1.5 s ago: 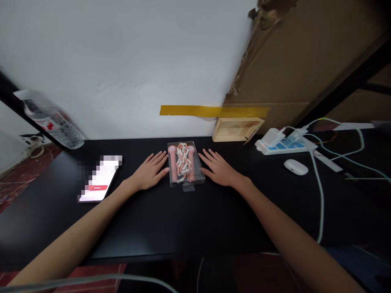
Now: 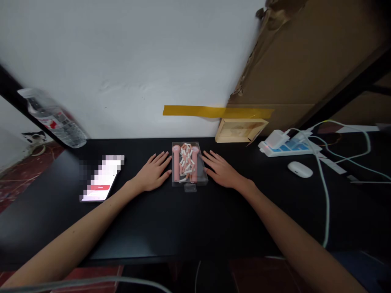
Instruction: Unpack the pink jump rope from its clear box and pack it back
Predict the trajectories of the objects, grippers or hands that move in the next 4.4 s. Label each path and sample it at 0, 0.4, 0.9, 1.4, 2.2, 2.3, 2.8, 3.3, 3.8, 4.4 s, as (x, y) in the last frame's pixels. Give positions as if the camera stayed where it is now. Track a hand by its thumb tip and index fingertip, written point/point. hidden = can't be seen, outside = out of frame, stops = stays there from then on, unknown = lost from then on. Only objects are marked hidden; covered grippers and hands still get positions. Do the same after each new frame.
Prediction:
right hand: (203, 169)/(198, 154) (203, 169)/(198, 155) (203, 169)/(198, 156) (203, 169)/(198, 157) (203, 169)/(199, 157) (203, 169)/(200, 157) (203, 169)/(202, 150) (204, 168)/(201, 149) (202, 165)/(204, 159) (200, 176)/(201, 148)

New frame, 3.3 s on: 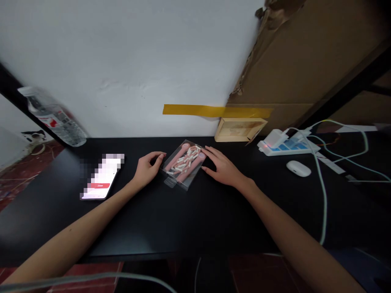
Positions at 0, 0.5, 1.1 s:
left hand: (163, 155)/(166, 155) (175, 175)/(170, 150) (172, 176)/(172, 151)
right hand: (203, 167)/(201, 147) (201, 163)/(203, 158) (200, 175)/(200, 147)

